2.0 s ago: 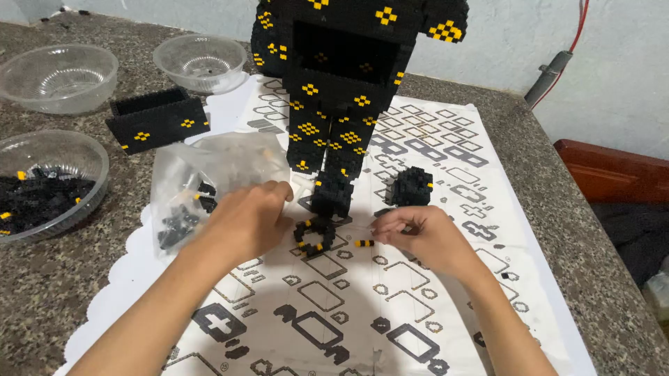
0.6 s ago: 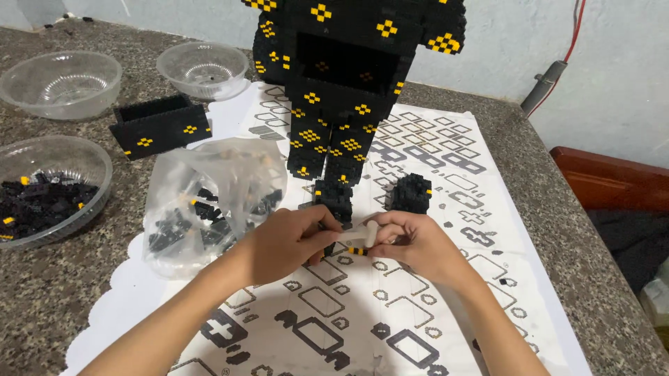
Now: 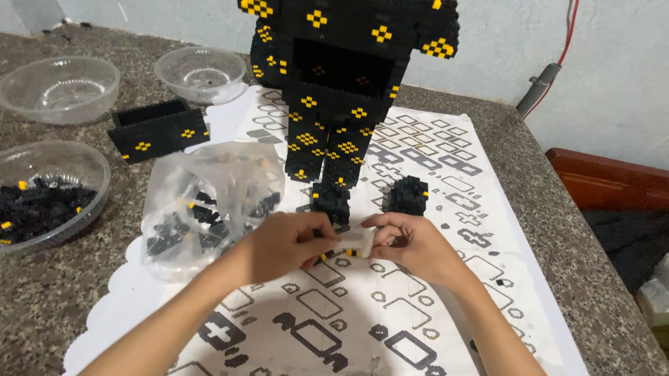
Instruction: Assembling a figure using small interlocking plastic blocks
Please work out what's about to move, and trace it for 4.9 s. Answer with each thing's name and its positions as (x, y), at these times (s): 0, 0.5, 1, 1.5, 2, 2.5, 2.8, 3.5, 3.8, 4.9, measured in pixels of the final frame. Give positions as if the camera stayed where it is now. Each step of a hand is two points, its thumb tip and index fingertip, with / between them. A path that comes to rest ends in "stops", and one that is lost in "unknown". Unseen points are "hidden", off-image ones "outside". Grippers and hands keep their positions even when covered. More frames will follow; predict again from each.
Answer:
small white plastic hammer: (353, 240) (351, 247) (355, 240) (348, 222) (322, 183) (314, 193) (324, 280) stops
small black and yellow block strip: (353, 253) (357, 254) (357, 254) (357, 254) (357, 254) (399, 146) (474, 144) (373, 208) (383, 202) (413, 182)
left hand: (332, 241)/(332, 252) (337, 249)/(339, 258) (339, 243)/(343, 252) (328, 227)/(336, 228) (302, 195)/(305, 195) (296, 196)/(293, 203) (333, 246)/(317, 250) (290, 191)/(280, 208) (264, 209)/(241, 225) (293, 193)/(293, 192)
right hand: (369, 258)/(360, 228) (394, 222)/(392, 196) (396, 227)/(387, 202) (400, 224)/(388, 202) (432, 142)/(423, 135) (400, 152)/(397, 148) (476, 156)/(475, 148) (374, 217)/(370, 203) (387, 209)/(379, 197) (420, 185)/(410, 181)

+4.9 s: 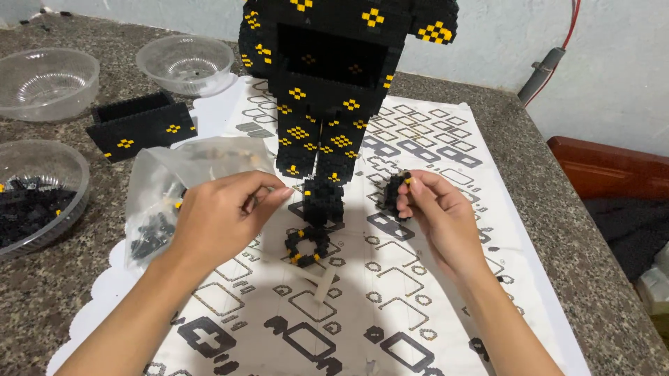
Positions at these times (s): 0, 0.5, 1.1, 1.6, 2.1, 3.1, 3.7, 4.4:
small black and yellow block strip: (407, 179) (390, 190) (384, 197) (398, 190) (401, 189) (375, 221) (364, 228) (375, 200)
left hand: (280, 191)/(280, 191) (275, 184)/(273, 191) (139, 166)/(147, 206) (192, 205)/(201, 206) (202, 207)/(229, 193) (211, 202)/(236, 199) (201, 195)/(226, 193) (258, 181)/(268, 186)
right hand: (414, 180)/(405, 176) (401, 192)/(394, 184) (386, 208)/(381, 191) (399, 198)/(395, 183) (403, 200)/(394, 185) (386, 235)/(371, 212) (376, 232)/(360, 220) (386, 203)/(373, 195)

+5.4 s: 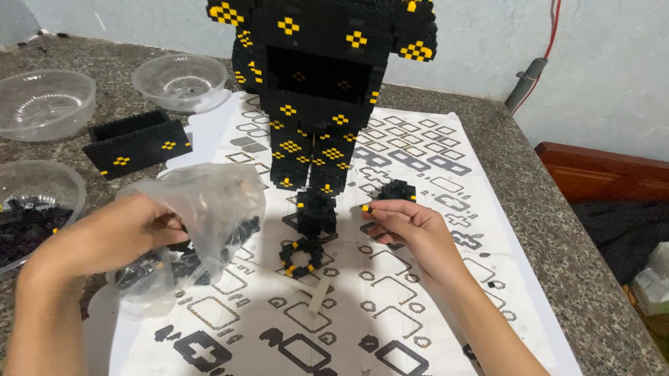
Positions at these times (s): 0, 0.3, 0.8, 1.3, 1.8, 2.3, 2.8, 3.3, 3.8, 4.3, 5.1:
small black and yellow block strip: (366, 209) (366, 208) (375, 202) (341, 231) (364, 224) (367, 224) (327, 203) (288, 182) (269, 176) (312, 197) (344, 217)
tiny black block: hidden (183, 235) (239, 226) (312, 215) (334, 216) (351, 216) (366, 216) (379, 210) (398, 208) (378, 210) (355, 219)
left hand: (182, 234)/(187, 237) (179, 240)/(183, 245) (186, 216)/(209, 204) (299, 227)/(311, 214) (361, 223)/(365, 219) (351, 234)/(366, 224) (334, 201)/(338, 194) (298, 181)/(304, 174) (284, 180)/(283, 168) (325, 208)/(329, 195) (343, 222)/(346, 204)
right hand: (377, 216)/(368, 205) (376, 216)/(367, 205) (386, 208)/(376, 198) (354, 237)/(344, 227) (364, 237)/(352, 232) (363, 235)/(354, 245) (375, 223)/(363, 220) (387, 212)/(370, 215) (400, 203)/(388, 217) (392, 211)/(376, 209) (367, 228)/(358, 216)

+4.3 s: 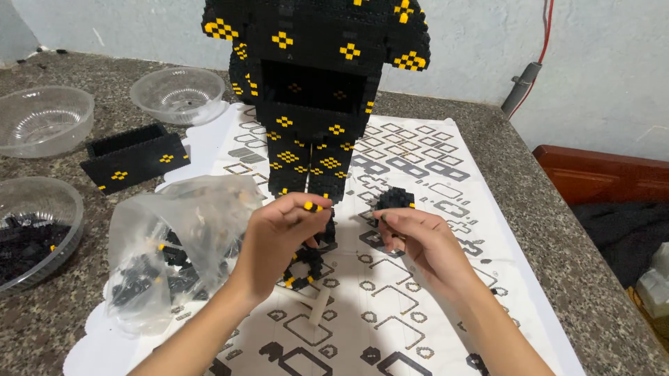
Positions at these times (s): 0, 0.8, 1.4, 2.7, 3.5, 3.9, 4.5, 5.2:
small black and yellow block strip: (311, 207) (344, 226) (344, 228) (344, 228) (345, 229) stops
tiny black block: (377, 218) (355, 228) (354, 233) (355, 233) (356, 234) stops
left hand: (324, 217)/(328, 204) (342, 232)/(346, 213) (342, 232)/(348, 221) (342, 234)/(349, 222) (341, 235)/(349, 225) (342, 235)/(350, 225) (345, 237)/(352, 229) (347, 238)/(357, 217)
right hand: (391, 219)/(376, 217) (367, 237)/(357, 225) (362, 240)/(354, 229) (362, 240)/(353, 228) (365, 240)/(356, 226) (365, 240)/(355, 227) (359, 249)/(356, 231) (362, 245)/(362, 231)

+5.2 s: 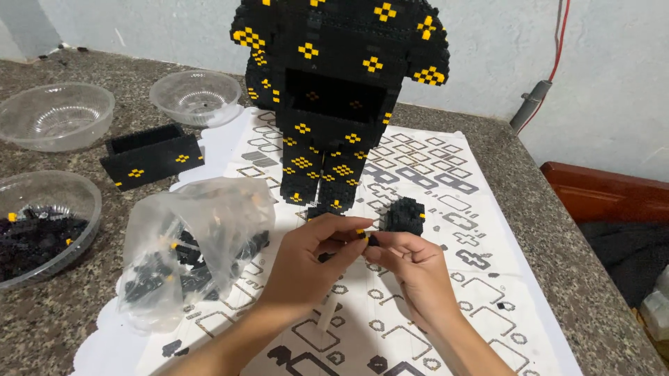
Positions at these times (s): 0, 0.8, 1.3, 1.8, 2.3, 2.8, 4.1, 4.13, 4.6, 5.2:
small white plastic hammer: (325, 311) (325, 311) (325, 311) (325, 311) (325, 311) (325, 311) (334, 312) (336, 313) (371, 291) (381, 284)
small black and yellow block strip: (363, 235) (362, 230) (362, 230) (361, 231) (361, 234) (360, 232) (371, 292) stops
tiny black block: (373, 240) (369, 239) (368, 240) (367, 242) (367, 243) (366, 241) (380, 292) (380, 292) hidden hidden
left hand: (361, 244)/(372, 224) (359, 239)/(369, 214) (359, 240)/(370, 217) (358, 241)/(369, 221) (358, 243)/(370, 226) (357, 241)/(368, 220) (329, 305)/(332, 304) (331, 310)/(331, 307) (362, 293)/(354, 300) (382, 284)/(369, 296)
right hand: (373, 252)/(373, 238) (375, 252)/(370, 235) (374, 254)/(370, 237) (373, 254)/(367, 237) (372, 257)/(370, 238) (372, 255)/(368, 235) (382, 291)/(383, 290) (383, 291)/(383, 287) (382, 287)/(384, 282) (377, 296)/(385, 287)

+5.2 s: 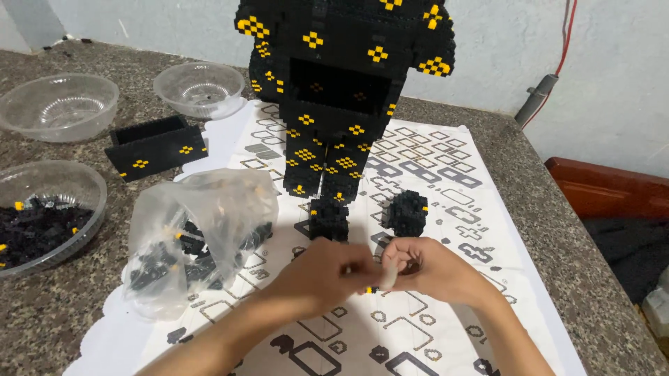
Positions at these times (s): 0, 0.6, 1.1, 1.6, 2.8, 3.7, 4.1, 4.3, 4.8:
small white plastic hammer: (383, 276) (362, 229) (364, 234) (383, 265) (375, 280) (366, 245) (358, 254) (353, 258) hidden
small black and yellow block strip: (370, 289) (368, 285) (368, 285) (370, 286) hidden (385, 263) (387, 245) (384, 245) (375, 247)
tiny black block: hidden (377, 284) (377, 284) (378, 285) hidden (394, 262) (397, 245) (393, 244) (383, 250)
left hand: (383, 277)/(371, 288) (354, 236)/(358, 236) (354, 242)/(359, 243) (380, 268)/(372, 282) (377, 282)/(362, 297) (345, 256)/(361, 249) (335, 258)/(351, 254) (330, 258)/(345, 256) (358, 255)/(362, 244)
right hand: (379, 289)/(387, 280) (397, 267)/(392, 259) (400, 270)/(394, 263) (383, 281)/(386, 278) (380, 282)/(394, 279) (406, 266)/(412, 262) (407, 249)/(425, 240) (405, 247)/(419, 243) (393, 255)/(410, 248)

